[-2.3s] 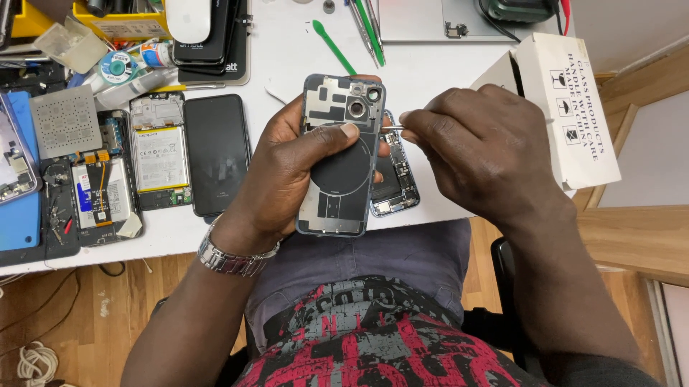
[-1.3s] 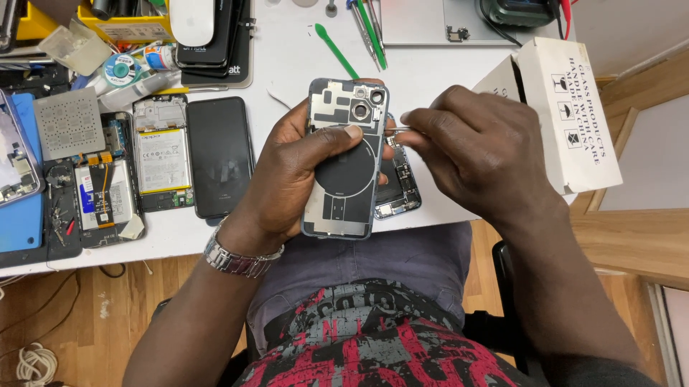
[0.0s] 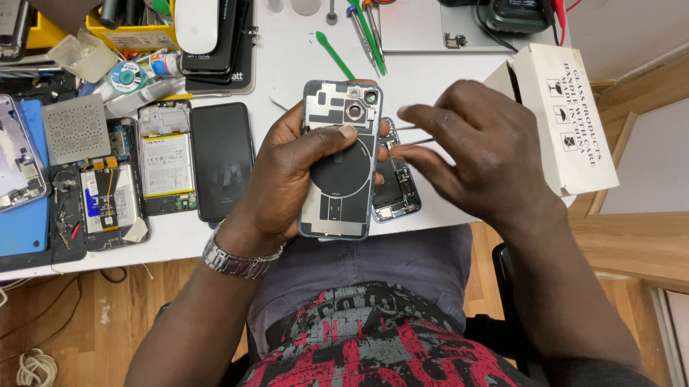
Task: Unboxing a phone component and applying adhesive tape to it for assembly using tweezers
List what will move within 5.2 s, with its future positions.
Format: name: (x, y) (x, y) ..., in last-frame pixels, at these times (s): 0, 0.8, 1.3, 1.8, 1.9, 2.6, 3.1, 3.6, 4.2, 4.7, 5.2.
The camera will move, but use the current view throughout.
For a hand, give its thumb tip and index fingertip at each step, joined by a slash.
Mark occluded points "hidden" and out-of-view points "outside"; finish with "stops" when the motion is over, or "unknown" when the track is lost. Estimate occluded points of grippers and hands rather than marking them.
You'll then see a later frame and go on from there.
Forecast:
phone back panel with charging coil: (340, 160) (342, 165) (344, 168) (344, 167) (345, 167) (343, 165) (343, 162) (341, 161) (338, 159) (337, 157) (329, 152)
metal tweezers: (422, 134) (406, 138) (406, 142) (406, 142) (405, 143) (403, 138) (396, 138) (403, 135) (396, 136) (407, 138) (388, 148)
left hand: (351, 130)/(363, 102) (356, 135)/(369, 103) (360, 139)/(372, 113) (360, 139)/(369, 116) (359, 138)/(367, 117) (357, 137)/(368, 112) (357, 133)/(366, 103) (355, 132)/(364, 104) (351, 130)/(359, 103) (349, 127)/(360, 92) (338, 119)/(350, 97)
right hand: (395, 149)/(405, 113) (403, 138)/(407, 131) (402, 142)/(410, 135) (392, 149)/(409, 134) (393, 145)/(412, 134) (392, 145)/(411, 131) (389, 143)/(403, 128) (394, 131)/(405, 128) (386, 143)/(396, 127) (385, 146)/(400, 127) (381, 148)/(393, 140)

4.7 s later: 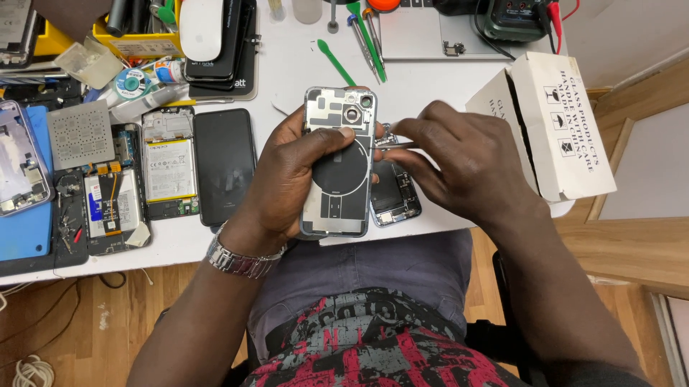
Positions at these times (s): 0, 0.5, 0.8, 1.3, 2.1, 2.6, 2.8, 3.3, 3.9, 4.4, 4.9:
phone back panel with charging coil: (338, 162) (331, 157) (328, 156) (330, 158) (331, 161) (330, 162) (329, 158) (319, 151) (314, 147) (314, 145) (307, 140)
metal tweezers: (407, 144) (389, 153) (389, 154) (392, 154) (390, 162) (385, 169) (388, 170) (374, 178) (373, 176) (368, 179) (361, 185)
left hand: (350, 133)/(361, 99) (340, 125)/(351, 103) (337, 124)/(349, 103) (341, 128)/(353, 112) (342, 128)/(355, 113) (341, 129)/(356, 114) (340, 125)/(350, 110) (327, 119)/(340, 103) (324, 116)/(335, 98) (319, 112)/(332, 89) (312, 104)/(323, 94)
right hand: (386, 151)/(401, 133) (382, 154)/(393, 145) (384, 158)/(392, 144) (382, 164)/(401, 150) (378, 167)/(399, 154) (374, 159)/(388, 154) (381, 155)/(394, 160) (368, 174)/(375, 160) (362, 182)/(372, 164) (364, 182)/(375, 172) (358, 181)/(371, 176)

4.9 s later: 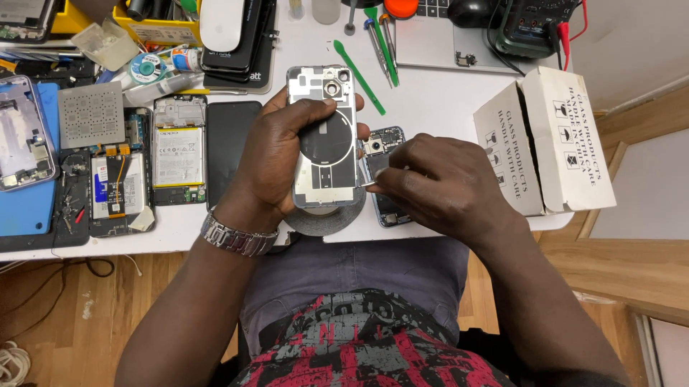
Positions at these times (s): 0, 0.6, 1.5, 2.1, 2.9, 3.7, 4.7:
phone back panel with charging coil: (323, 137) (323, 132) (324, 136) (324, 135) (325, 134) (338, 121) (333, 114)
metal tweezers: (374, 184) (372, 184) (374, 196) (376, 198) (423, 188) (439, 172) (436, 164)
left hand: (332, 101)/(342, 92) (333, 95)/(345, 86) (333, 98)/(342, 91) (330, 96)/(335, 88) (329, 96)/(333, 86) (334, 95)/(357, 91) (324, 86)/(353, 89)
right hand: (370, 180)/(384, 175) (373, 183)/(375, 169) (358, 196)/(391, 194) (366, 197)/(393, 200) (362, 194)/(397, 200) (367, 180)/(396, 184) (365, 175)/(389, 173)

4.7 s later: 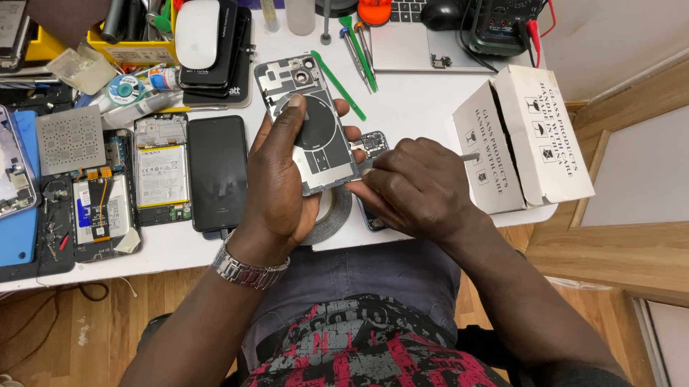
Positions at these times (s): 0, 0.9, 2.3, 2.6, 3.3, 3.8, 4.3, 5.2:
phone back panel with charging coil: (309, 125) (307, 125) (288, 133) (285, 136) (271, 140) (274, 141) (301, 146) (310, 221)
metal tweezers: (415, 168) (412, 174) (348, 194) (345, 194) (338, 196) (390, 183) (394, 191) (373, 200)
left hand: (298, 99)/(328, 99) (272, 93)/(331, 97) (246, 104)/(303, 81) (243, 111)/(299, 88) (231, 115)/(279, 99) (247, 113)/(286, 105) (265, 116)/(318, 105) (346, 286)/(322, 155)
right hand: (346, 183)/(369, 180) (348, 185)/(368, 182) (331, 201)/(352, 194) (332, 198)/(352, 197) (328, 204)/(339, 185) (334, 198)/(349, 188) (339, 211)/(358, 204) (333, 211)/(336, 217)

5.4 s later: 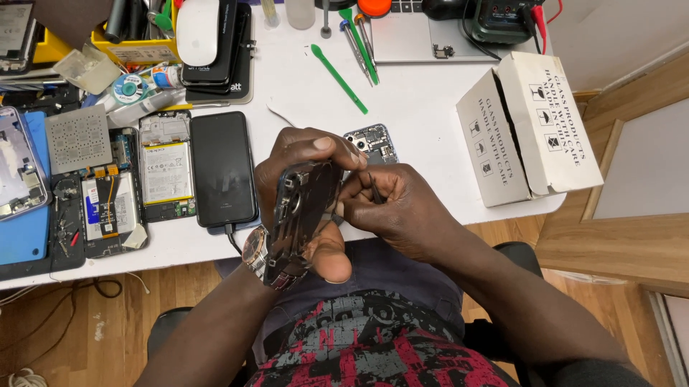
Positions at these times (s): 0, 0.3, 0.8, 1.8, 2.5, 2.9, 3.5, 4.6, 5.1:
phone back panel with charging coil: (304, 217) (289, 179) (272, 144) (298, 135) (274, 128) (267, 126) (260, 124) (270, 127) (268, 124)
metal tweezers: (375, 192) (375, 193) (368, 191) (389, 185) (339, 181) (347, 179) (343, 177) (343, 174) (338, 185)
left hand: (342, 281)/(318, 148) (304, 251)/(308, 123) (263, 197)/(293, 95) (256, 102)/(318, 96) (232, 99)/(281, 87) (226, 102)/(273, 83) (216, 101)/(265, 78) (214, 101)/(277, 85) (210, 104)/(276, 80)
right hand: (343, 208)/(346, 217) (341, 207)/(347, 215) (334, 196)/(335, 207) (332, 197)/(362, 195) (338, 187)/(339, 185) (337, 187)/(339, 176) (337, 184)/(339, 173) (334, 181)/(345, 169) (334, 186)/(334, 173)

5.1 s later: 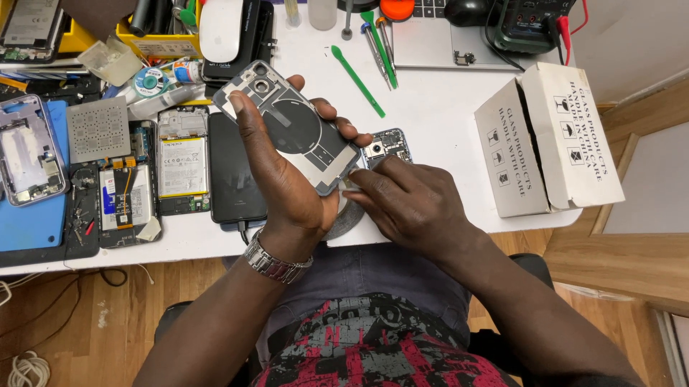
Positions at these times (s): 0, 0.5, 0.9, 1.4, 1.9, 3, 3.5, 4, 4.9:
phone back panel with charging coil: (289, 126) (315, 119) (325, 123) (325, 123) (319, 114) (332, 137) (336, 142) (335, 142) (329, 137)
metal tweezers: (355, 189) (383, 160) (383, 170) (398, 186) (408, 164) (405, 180) stops
left hand: (234, 104)/(299, 81) (251, 77)/(360, 87) (268, 72)/(370, 98) (270, 73)/(369, 97) (270, 99)/(372, 92) (307, 184)/(372, 122) (314, 192)/(377, 137) (313, 188)/(370, 127) (311, 192)/(370, 124)
right hand: (351, 190)/(351, 177) (379, 162)/(390, 152) (383, 174)/(387, 160) (381, 178)/(393, 165) (379, 167)/(372, 171) (382, 165)/(382, 175) (381, 166)/(375, 170) (382, 169)/(372, 165) (383, 163)/(384, 166)

